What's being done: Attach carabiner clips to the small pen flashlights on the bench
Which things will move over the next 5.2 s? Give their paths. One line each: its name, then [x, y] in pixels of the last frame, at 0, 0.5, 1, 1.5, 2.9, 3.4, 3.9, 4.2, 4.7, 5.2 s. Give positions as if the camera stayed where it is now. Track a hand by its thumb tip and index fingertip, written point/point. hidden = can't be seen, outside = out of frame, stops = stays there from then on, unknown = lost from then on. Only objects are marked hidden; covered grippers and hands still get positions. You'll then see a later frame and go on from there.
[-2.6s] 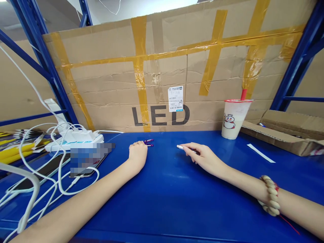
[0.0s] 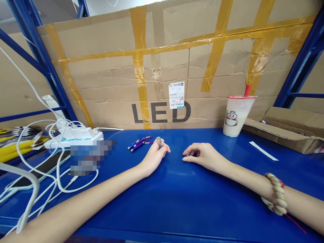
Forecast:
silver pen flashlight: [160, 143] [160, 143] [161, 143] [161, 143] hidden [163, 144] [169, 144] [174, 150] [175, 152] [177, 158]
silver carabiner clip: [193, 154] [194, 161] [193, 149] [186, 152] hidden [195, 143] [193, 143] [190, 144] [188, 149] [186, 155]
right hand: [181, 159]/[183, 157] [180, 156]/[186, 151] [183, 150]/[181, 149] [182, 155]/[180, 149] [191, 138]/[184, 133] [186, 143]/[185, 142] [186, 144]/[182, 142] [185, 146]/[184, 146] [184, 151]/[184, 151] [182, 162]/[185, 160]

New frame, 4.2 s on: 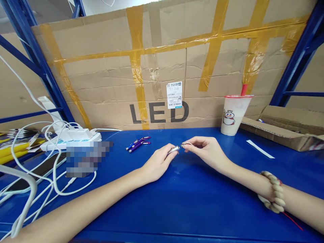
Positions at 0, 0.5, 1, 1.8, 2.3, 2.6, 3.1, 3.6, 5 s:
silver pen flashlight: [173, 150] [173, 152] [175, 158] [174, 157] [176, 160] [173, 157] [170, 153] [176, 157] [171, 153]
silver carabiner clip: [188, 144] [186, 148] [184, 155] [184, 164] [184, 167] [182, 159] [177, 156] [182, 163] [179, 157]
left hand: [177, 151]/[177, 155] [179, 153]/[181, 155] [180, 158]/[185, 155] [180, 158]/[177, 161] [180, 160]/[176, 164] [178, 157]/[181, 155] [176, 152]/[176, 153] [180, 158]/[179, 160] [178, 154]/[178, 149]
right hand: [183, 146]/[182, 145] [182, 150]/[182, 151] [180, 161]/[183, 160] [180, 157]/[181, 156] [180, 160]/[184, 167] [179, 152]/[183, 167] [180, 149]/[178, 150] [181, 157]/[182, 156] [178, 150]/[177, 153]

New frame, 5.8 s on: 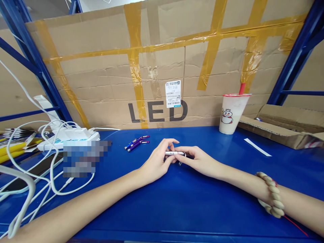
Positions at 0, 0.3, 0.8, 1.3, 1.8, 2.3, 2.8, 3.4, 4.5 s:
silver pen flashlight: [174, 153] [175, 149] [176, 153] [182, 151] [183, 151] [182, 151] [182, 152] [182, 153] [182, 155]
silver carabiner clip: [184, 157] [186, 160] [191, 165] hidden hidden hidden hidden hidden hidden
left hand: [175, 156]/[178, 143] [174, 150]/[173, 144] [178, 154]/[176, 147] [163, 138]/[166, 140] stops
right hand: [175, 156]/[167, 153] [176, 153]/[170, 147] [176, 152]/[168, 153] [176, 152]/[174, 154] [176, 153]/[174, 154] [176, 152]/[175, 154] [176, 153]/[174, 155] [175, 155]/[174, 156] [175, 157]/[174, 158]

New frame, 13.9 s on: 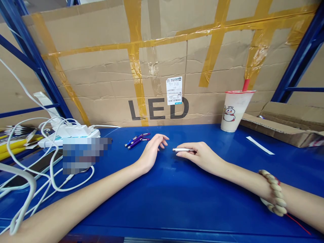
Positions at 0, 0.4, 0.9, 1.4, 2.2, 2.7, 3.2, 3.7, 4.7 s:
silver pen flashlight: [182, 150] [182, 150] [182, 150] [182, 151] [185, 152] [175, 143] hidden hidden [161, 139]
left hand: [162, 136]/[168, 141] [162, 136]/[168, 141] [162, 136]/[168, 141] [162, 136]/[168, 141] [161, 138]/[168, 142] [162, 136]/[166, 141] [158, 134]/[161, 137] [153, 130]/[159, 131] [152, 129]/[159, 131]
right hand: [176, 152]/[174, 152] [177, 152]/[174, 151] [177, 153]/[174, 152] [176, 153]/[174, 153] [176, 156]/[179, 155] [168, 145]/[171, 144] [167, 141]/[169, 144] unknown

